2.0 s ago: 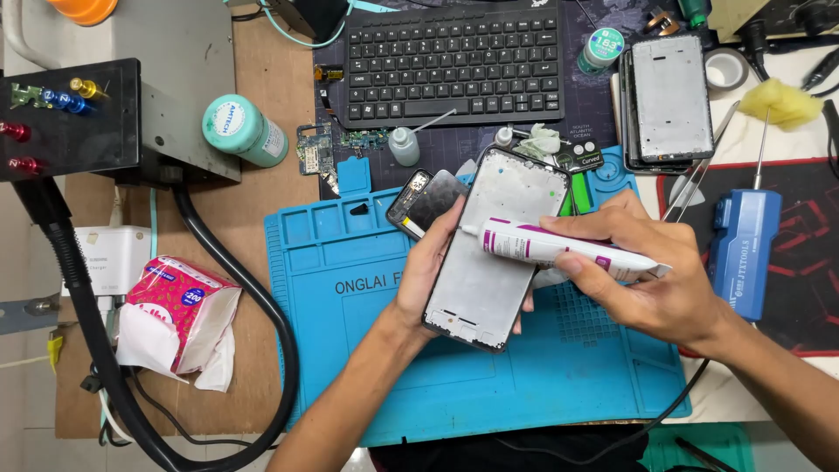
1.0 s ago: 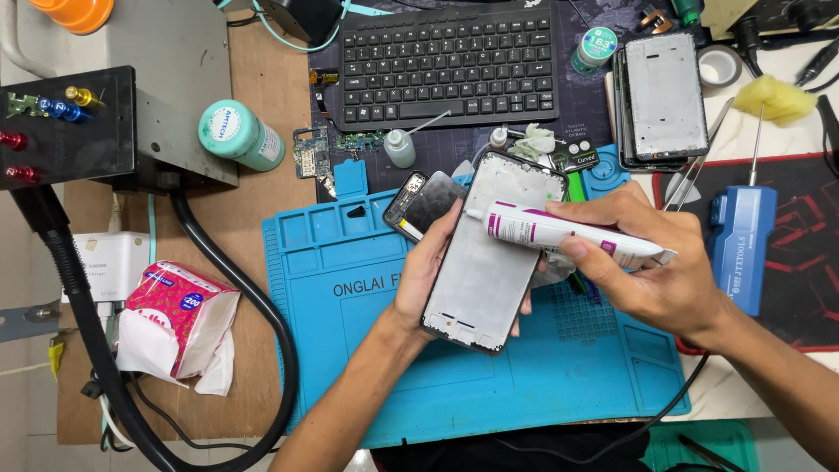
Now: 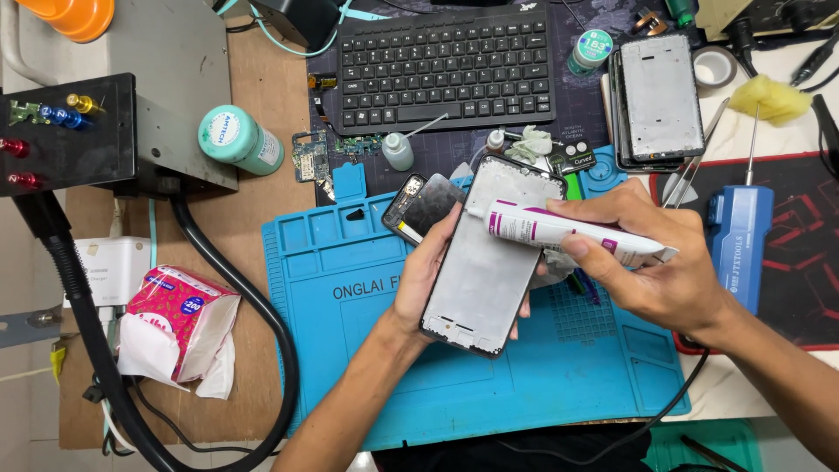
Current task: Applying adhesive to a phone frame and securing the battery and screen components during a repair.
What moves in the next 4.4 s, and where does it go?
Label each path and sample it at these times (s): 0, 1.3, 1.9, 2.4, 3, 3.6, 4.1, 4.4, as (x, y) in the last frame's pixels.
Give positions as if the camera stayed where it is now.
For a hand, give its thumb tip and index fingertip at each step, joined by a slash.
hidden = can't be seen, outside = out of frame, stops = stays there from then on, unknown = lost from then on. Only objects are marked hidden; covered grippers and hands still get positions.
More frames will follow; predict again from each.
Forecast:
white and purple adhesive tube: (573, 236) (594, 210) (592, 213) (588, 217) (580, 227) (580, 231) (575, 240) (570, 246)
right hand: (573, 243)/(562, 204) (594, 214)/(586, 182) (588, 221)/(584, 180) (586, 225)/(579, 187) (579, 233)/(570, 197) (580, 239)/(571, 200) (574, 250)/(564, 212) (571, 257)/(561, 218)

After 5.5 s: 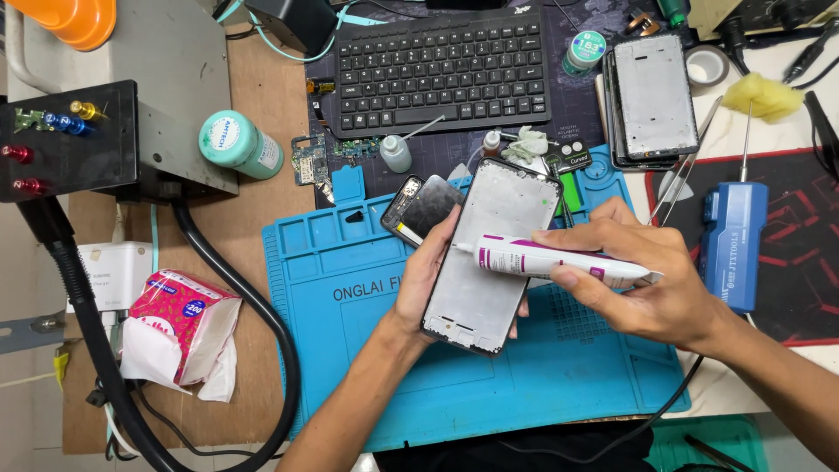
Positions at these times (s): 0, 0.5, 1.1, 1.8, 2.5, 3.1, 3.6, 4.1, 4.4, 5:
black and silver phone frame: (490, 257) (486, 248) (519, 222) (523, 229) (530, 240) stops
white and purple adhesive tube: (560, 264) (607, 211) (567, 223) (553, 243) (563, 255) (558, 259) (558, 258) (553, 255) stops
left hand: (460, 209)/(537, 235) (446, 201)/(530, 222) (438, 213)/(499, 179) (451, 220)/(515, 188) (452, 212)/(520, 193) stops
right hand: (560, 278)/(543, 233) (613, 221)/(605, 183) (568, 234)/(565, 194) (551, 259)/(558, 221) (562, 267)/(557, 229) (553, 274)/(550, 235) (552, 271)/(549, 235) (550, 272)/(547, 231) stops

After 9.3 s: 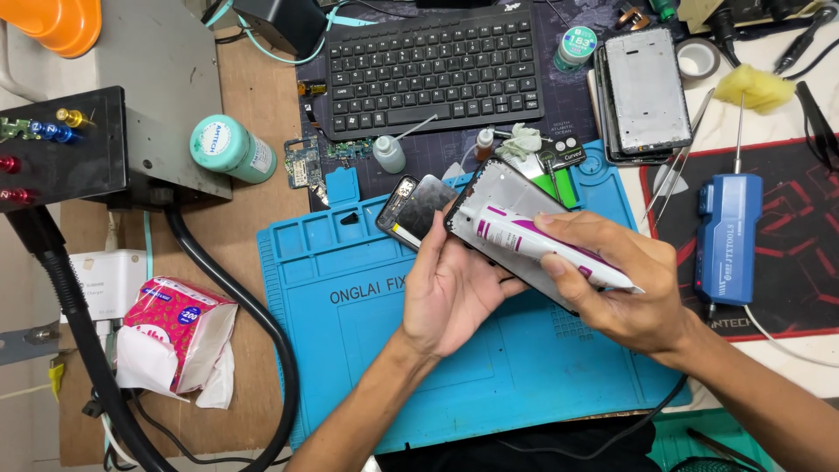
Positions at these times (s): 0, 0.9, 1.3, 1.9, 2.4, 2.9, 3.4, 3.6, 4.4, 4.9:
white and purple adhesive tube: (551, 250) (549, 249) (544, 256) (540, 260) (560, 257) (550, 273) (549, 272) (549, 271) (557, 261) (559, 261)
left hand: (442, 214)/(512, 189) (440, 215)/(507, 188) (441, 214)/(510, 191) (440, 214)/(512, 192) (438, 212)/(487, 201) (448, 215)/(487, 201) (449, 217)/(486, 201) (449, 217)/(483, 201) (449, 217)/(487, 201) (449, 216)/(493, 199)
right hand: (549, 265)/(549, 224) (548, 263)/(548, 225) (542, 271)/(542, 235) (538, 273)/(536, 239) (556, 267)/(555, 239) (545, 287)/(538, 252) (545, 284)/(543, 252) (547, 281)/(543, 248) (555, 274)/(548, 242) (556, 273)/(552, 238)

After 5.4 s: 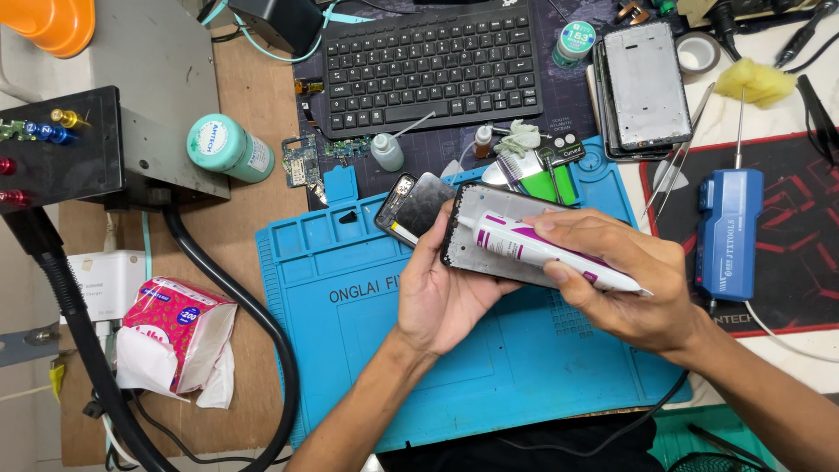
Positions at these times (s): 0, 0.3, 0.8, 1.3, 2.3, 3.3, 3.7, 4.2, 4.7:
white and purple adhesive tube: (554, 256) (554, 254) (557, 248) (557, 243) (557, 242) (560, 239) stops
left hand: (446, 215)/(498, 195) (445, 213)/(505, 194) (446, 212)/(506, 193) (447, 214)/(497, 195) (448, 214)/(502, 195) (450, 218)/(479, 198) stops
right hand: (553, 269)/(550, 234) (552, 269)/(551, 232) (553, 262)/(555, 226) (555, 258)/(558, 220) (557, 260)/(558, 218) (558, 256)/(560, 217) stops

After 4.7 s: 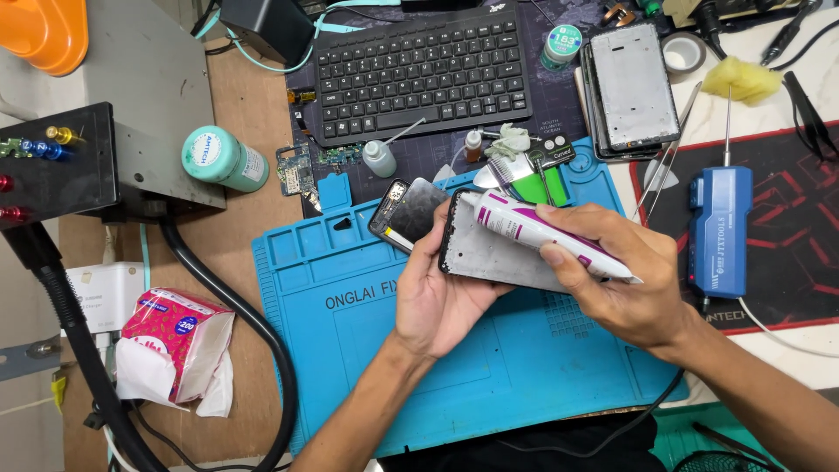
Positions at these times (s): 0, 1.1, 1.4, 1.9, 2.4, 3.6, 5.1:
black and silver phone frame: (530, 246) (561, 235) (572, 250) (569, 184) (581, 195) (570, 202) (573, 204)
white and purple adhesive tube: (551, 237) (731, 174) (726, 155) (621, 275) (608, 277) (624, 265) (605, 281)
left hand: (444, 223)/(472, 201) (474, 209)/(526, 176) (519, 237)/(587, 229) (526, 174)/(584, 175) (521, 179)/(561, 179) (523, 186)/(564, 182) (525, 190)/(564, 182)
right hand: (548, 255)/(552, 214) (772, 185)/(737, 172) (770, 156)/(725, 144) (613, 296)/(612, 261) (607, 294)/(596, 261) (621, 279)/(612, 243) (599, 295)/(592, 265)

